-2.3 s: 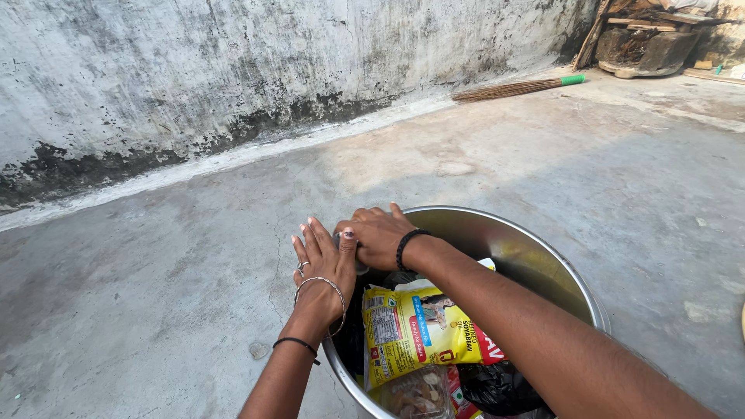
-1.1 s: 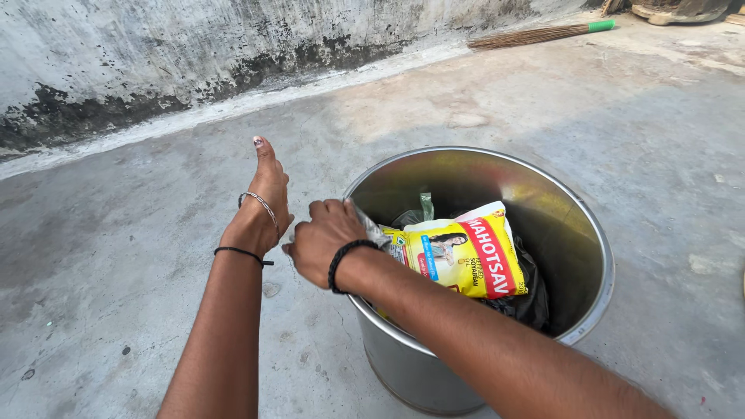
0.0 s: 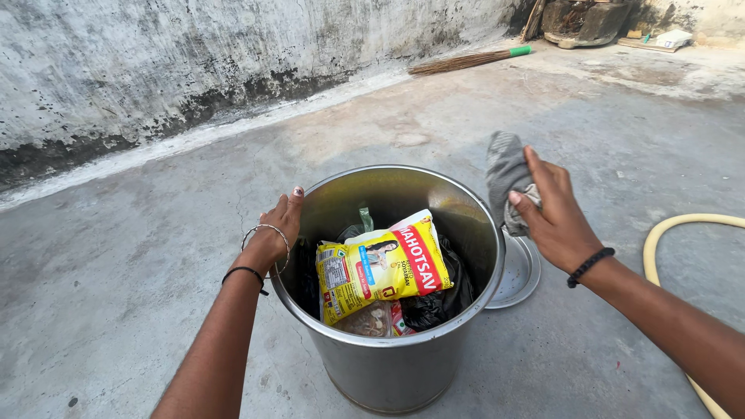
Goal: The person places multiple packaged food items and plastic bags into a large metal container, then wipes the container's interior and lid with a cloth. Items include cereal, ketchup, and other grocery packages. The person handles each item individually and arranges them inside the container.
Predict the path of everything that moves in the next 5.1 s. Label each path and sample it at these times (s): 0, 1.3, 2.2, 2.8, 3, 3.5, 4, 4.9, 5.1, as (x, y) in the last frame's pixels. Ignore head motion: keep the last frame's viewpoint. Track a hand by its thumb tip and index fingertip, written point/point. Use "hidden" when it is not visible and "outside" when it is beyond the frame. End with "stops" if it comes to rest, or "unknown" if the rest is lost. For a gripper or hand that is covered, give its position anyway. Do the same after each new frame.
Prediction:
grey cloth: (509, 180) (421, 176) (358, 327) (473, 294) (431, 316) (392, 316) (326, 313) (282, 224) (290, 237)
left hand: (299, 192)/(283, 198) (310, 197)/(264, 185) (294, 196)/(259, 198) (294, 199)/(264, 198) (291, 200)/(265, 199) (329, 249)/(344, 222) (296, 297)/(320, 270) (243, 222)/(241, 212) (265, 231)/(266, 231)
right hand: (517, 198)/(531, 155) (418, 194)/(441, 177) (304, 360)/(288, 321) (476, 309)/(469, 285) (403, 337)/(415, 319) (311, 300)/(328, 276) (381, 274)/(401, 238) (370, 296)/(382, 275) (370, 296)/(383, 277)

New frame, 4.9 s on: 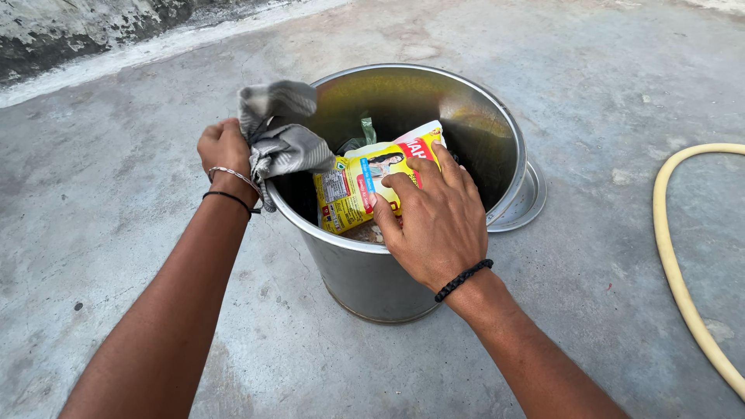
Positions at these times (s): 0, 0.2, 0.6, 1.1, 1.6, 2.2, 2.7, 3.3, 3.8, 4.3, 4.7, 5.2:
grey cloth: (279, 134) (289, 148) (295, 130) (297, 133) (264, 181) (290, 220) (485, 190) (451, 207) (502, 85) (382, 81) (297, 154) (361, 95)
left hand: (237, 129)/(234, 119) (261, 138)/(262, 141) (284, 135)/(275, 105) (281, 137)/(273, 128) (314, 166)/(306, 156) (286, 94)/(239, 80) (298, 109)/(255, 110) (298, 109)/(261, 102) (301, 109)/(267, 101) (295, 101)/(270, 99) (279, 88)/(228, 92) (287, 98)/(246, 100)
right hand: (377, 206)/(390, 185) (378, 205)/(391, 187) (377, 206)/(390, 193) (374, 203)/(388, 195) (335, 182)/(340, 123) (319, 234)/(287, 193) (507, 217)/(479, 194) (461, 181)/(462, 160) (550, 48)/(526, 80) (383, 43)/(400, 72) (254, 116)/(269, 124) (348, 57)/(373, 84)

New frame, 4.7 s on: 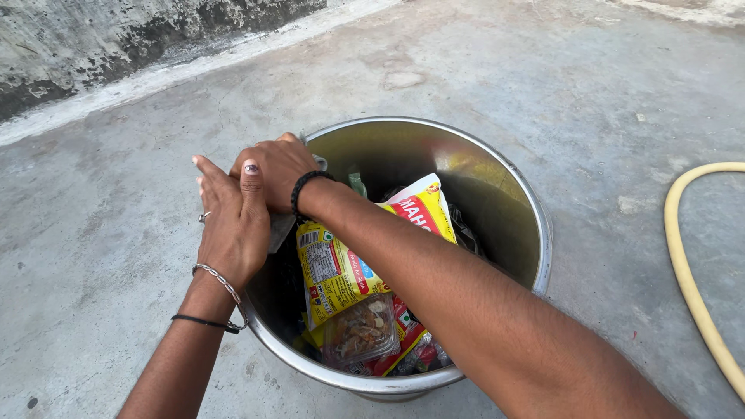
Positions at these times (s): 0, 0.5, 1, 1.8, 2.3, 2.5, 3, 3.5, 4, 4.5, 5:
grey cloth: (283, 221) (354, 149) (479, 198) (236, 154) (364, 381) (349, 301) (446, 378) (551, 222) (491, 347) (503, 314) (519, 193)
left hand: (256, 162)/(194, 161) (266, 171)/(217, 167) (268, 170)/(225, 168) (171, 175)/(268, 186) (174, 167)/(253, 184) (231, 162)/(255, 182) (257, 165)/(253, 180) (262, 175)/(245, 173) (263, 186)/(243, 181) stops
right hand: (228, 183)/(248, 188) (337, 109)/(367, 136) (477, 182)/(510, 190) (233, 164)/(297, 149) (397, 383)/(370, 351) (353, 279)/(354, 293) (499, 386)/(447, 345) (569, 247)/(542, 205) (476, 381)/(510, 333) (499, 315)/(479, 315) (542, 206)/(522, 200)

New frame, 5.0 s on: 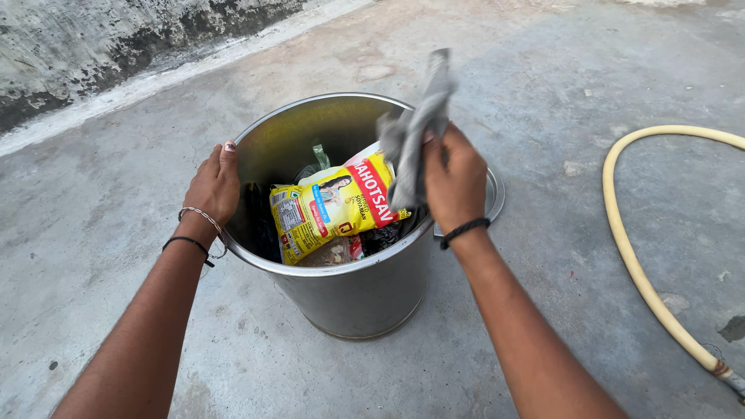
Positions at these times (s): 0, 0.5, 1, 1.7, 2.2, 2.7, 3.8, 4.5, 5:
grey cloth: (417, 130) (255, 238) (413, 201) (215, 238) (422, 146) (391, 91) (338, 124) (282, 163) (192, 227)
left hand: (230, 147)/(219, 151) (231, 151)/(220, 153) (231, 150)/(222, 152) (210, 140)/(229, 166) (215, 142)/(213, 150) (232, 144)/(215, 143) (209, 138)/(185, 145) (142, 137)/(165, 155) (126, 138)/(155, 156)
right hand: (430, 136)/(423, 138) (246, 265)/(252, 243) (429, 208)/(423, 193) (243, 246)/(242, 228) (454, 127)/(442, 133) (410, 48)/(415, 51) (332, 74)/(354, 88) (238, 124)/(259, 138) (194, 258)/(214, 256)

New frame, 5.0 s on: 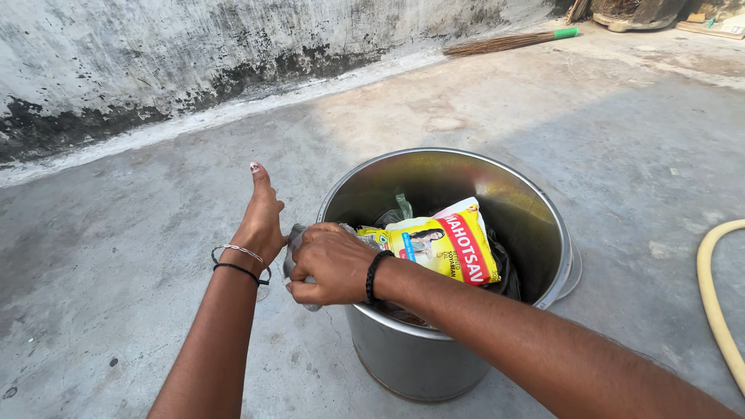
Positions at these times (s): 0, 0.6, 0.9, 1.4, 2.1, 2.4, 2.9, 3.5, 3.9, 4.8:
grey cloth: (298, 258) (372, 240) (352, 260) (344, 212) (358, 319) (424, 332) (559, 284) (515, 185) (426, 132) (517, 191)
left hand: (254, 166)/(263, 183) (360, 194)/(364, 177) (322, 206)/(327, 215) (291, 187)/(285, 197) (348, 187)/(330, 196) (342, 200)/(323, 190) (340, 202)/(322, 193) (340, 195)/(328, 195) (349, 211)/(334, 193) (333, 213)/(326, 195)
right hand: (297, 290)/(311, 290) (429, 103)/(399, 149) (369, 172)/(380, 151) (308, 251)/(315, 238) (363, 348)/(370, 271) (395, 335)/(373, 302) (552, 315)/(554, 268) (530, 204)/(505, 177) (386, 137)/(358, 119) (526, 184)/(520, 159)

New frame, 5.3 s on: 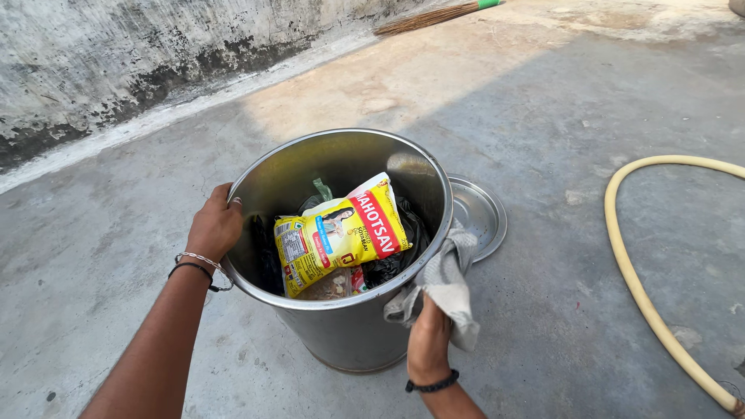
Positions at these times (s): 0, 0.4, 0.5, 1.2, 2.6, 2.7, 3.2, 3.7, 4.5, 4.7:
grey cloth: (440, 286) (448, 265) (449, 276) (459, 267) (272, 326) (299, 340) (476, 263) (411, 354) (427, 313) (463, 179)
left hand: (237, 202)/(233, 189) (231, 198)/(234, 190) (231, 197)/(235, 190) (230, 194)/(235, 187) (233, 198)/(237, 186) (233, 200)/(238, 186) (233, 206)/(237, 193) (230, 206)/(236, 193) (227, 207)/(232, 195) (221, 203)/(227, 196)
right hand: (433, 290)/(421, 286) (445, 248)/(432, 246) (446, 271)/(438, 264) (427, 280)/(423, 280) (263, 338)/(244, 316) (284, 346)/(267, 328) (422, 284)/(423, 267) (430, 321)/(433, 310) (443, 289)/(443, 263) (477, 211)/(444, 191)

